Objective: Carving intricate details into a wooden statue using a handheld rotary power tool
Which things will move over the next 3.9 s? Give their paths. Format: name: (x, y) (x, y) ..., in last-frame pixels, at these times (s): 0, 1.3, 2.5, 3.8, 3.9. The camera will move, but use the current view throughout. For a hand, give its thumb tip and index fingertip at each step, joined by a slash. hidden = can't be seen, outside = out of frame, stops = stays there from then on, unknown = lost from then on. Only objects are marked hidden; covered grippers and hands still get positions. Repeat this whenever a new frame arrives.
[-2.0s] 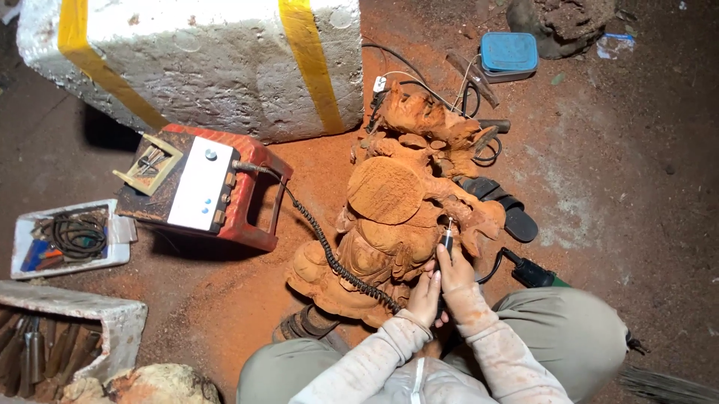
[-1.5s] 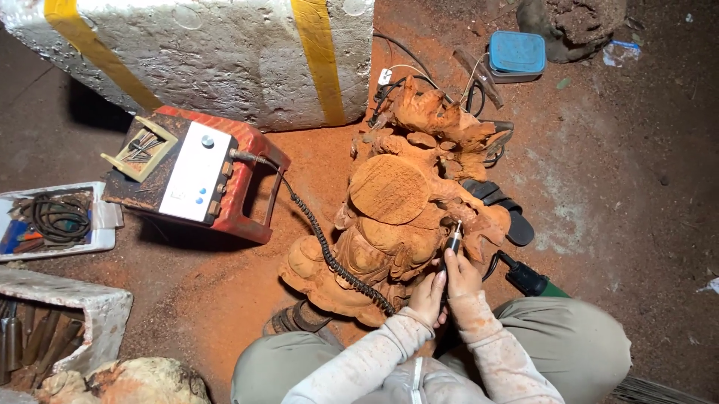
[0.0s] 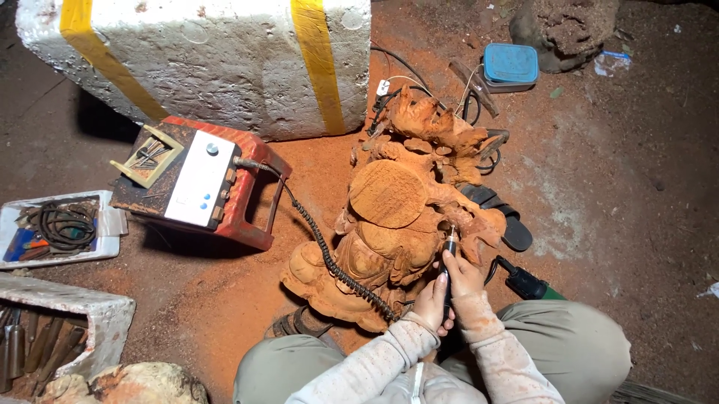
black handheld rotary carving tool: (448, 261) (446, 259) (444, 257) (429, 243) (433, 242)
left hand: (439, 274)/(454, 291) (437, 274)/(451, 287) (436, 271)/(451, 284) (425, 260)/(433, 273) (427, 260)/(434, 272)
right hand: (448, 254)/(438, 267) (445, 253)/(436, 267) (443, 252)/(434, 266) (424, 235)/(421, 254) (427, 236)/(420, 252)

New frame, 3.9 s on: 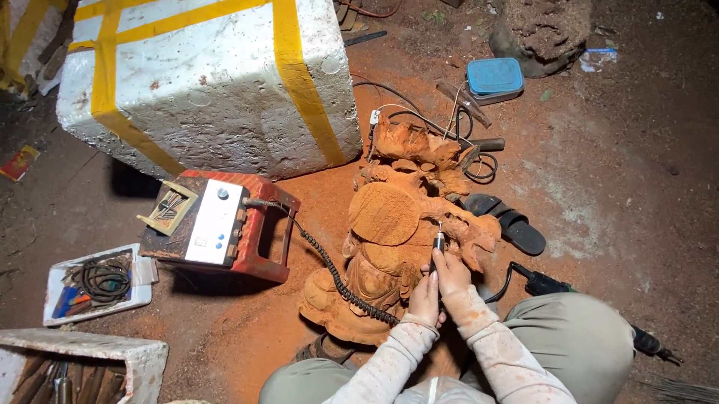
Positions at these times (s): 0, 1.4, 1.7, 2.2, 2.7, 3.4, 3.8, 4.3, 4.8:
black handheld rotary carving tool: (437, 256) (434, 248) (426, 246) (427, 246) (424, 246) (426, 245) (427, 249) (426, 247) (422, 247)
left hand: (432, 275)/(442, 286) (430, 266)/(434, 279) (420, 258)/(414, 267) (427, 259)/(415, 259) (426, 259)/(408, 259) (428, 261)/(413, 258) (428, 261)/(413, 259) stops
right hand: (429, 251)/(427, 268) (430, 241)/(422, 256) (428, 237)/(423, 251) (429, 233)/(418, 246) (426, 233)/(417, 245) (427, 235)/(419, 243) (432, 235)/(427, 244) (426, 237)/(423, 247) (424, 237)/(415, 250)

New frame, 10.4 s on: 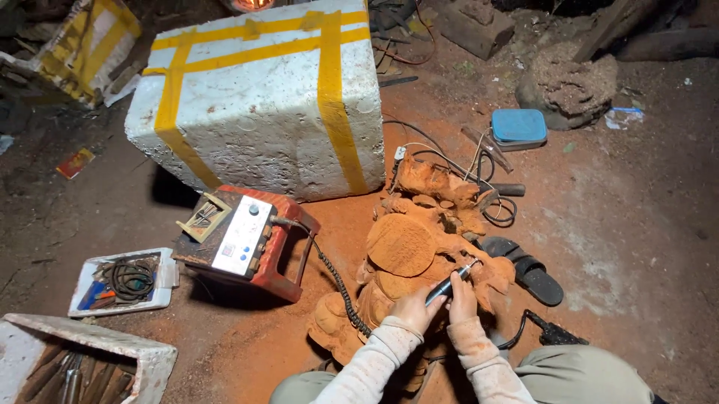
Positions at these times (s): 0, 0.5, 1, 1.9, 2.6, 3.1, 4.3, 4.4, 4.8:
right hand: (458, 275)/(446, 286) (457, 274)/(446, 285) (458, 277)/(441, 288) (455, 277)/(438, 289) (462, 278)/(443, 286) (452, 277)/(434, 288) (445, 278)/(432, 293) (448, 280)/(435, 295) (447, 277)/(438, 294)

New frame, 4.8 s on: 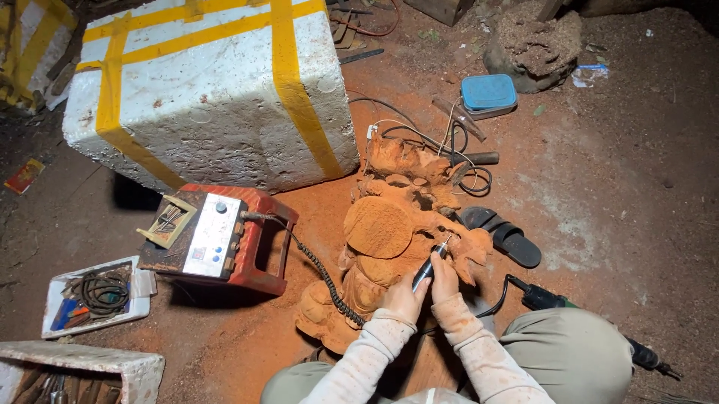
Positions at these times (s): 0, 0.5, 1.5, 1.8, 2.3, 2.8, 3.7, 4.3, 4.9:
black handheld rotary carving tool: (429, 266) (431, 264) (424, 244) (427, 245) (421, 246) (418, 244) (417, 245) (418, 249) (418, 252)
left hand: (427, 281)/(418, 280) (429, 279)/(421, 276) (418, 249)/(398, 249) (419, 250)/(399, 250) (415, 254)/(394, 253) (415, 253)/(394, 252) (413, 254)/(393, 254) (420, 258)/(399, 257) (418, 260)/(399, 261)
right hand: (433, 253)/(426, 271) (431, 252)/(421, 266) (449, 219)/(432, 233) (455, 218)/(432, 234) (435, 229)/(421, 231) (430, 229)/(418, 231) (430, 231)/(421, 229) (437, 233)/(413, 238) (434, 237)/(415, 244)

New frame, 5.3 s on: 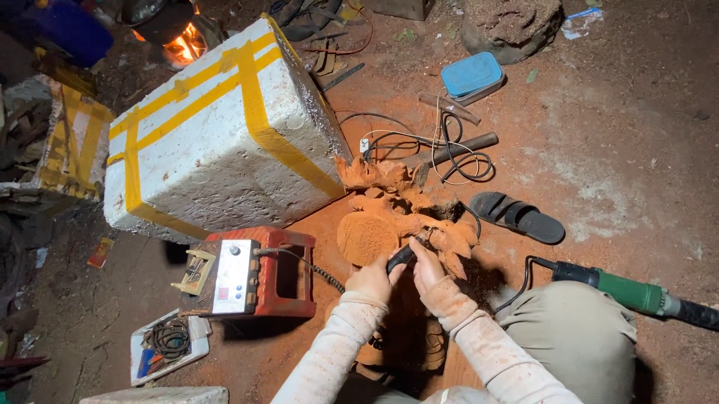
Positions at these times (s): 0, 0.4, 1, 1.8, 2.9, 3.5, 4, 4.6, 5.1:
black handheld rotary carving tool: (403, 256) (413, 264) (418, 264) stops
left hand: (402, 264)/(390, 266) (411, 280)/(408, 263) (416, 281)/(412, 262) (416, 284)/(413, 266) (416, 283)/(410, 264) (418, 282)/(414, 264) (420, 282)/(413, 264) (419, 287)/(407, 264) (422, 287)/(413, 266)
right hand: (411, 237)/(402, 244) (415, 246)/(419, 258) (426, 243)/(422, 260) (425, 246)/(414, 263) (423, 245)/(414, 260) stops

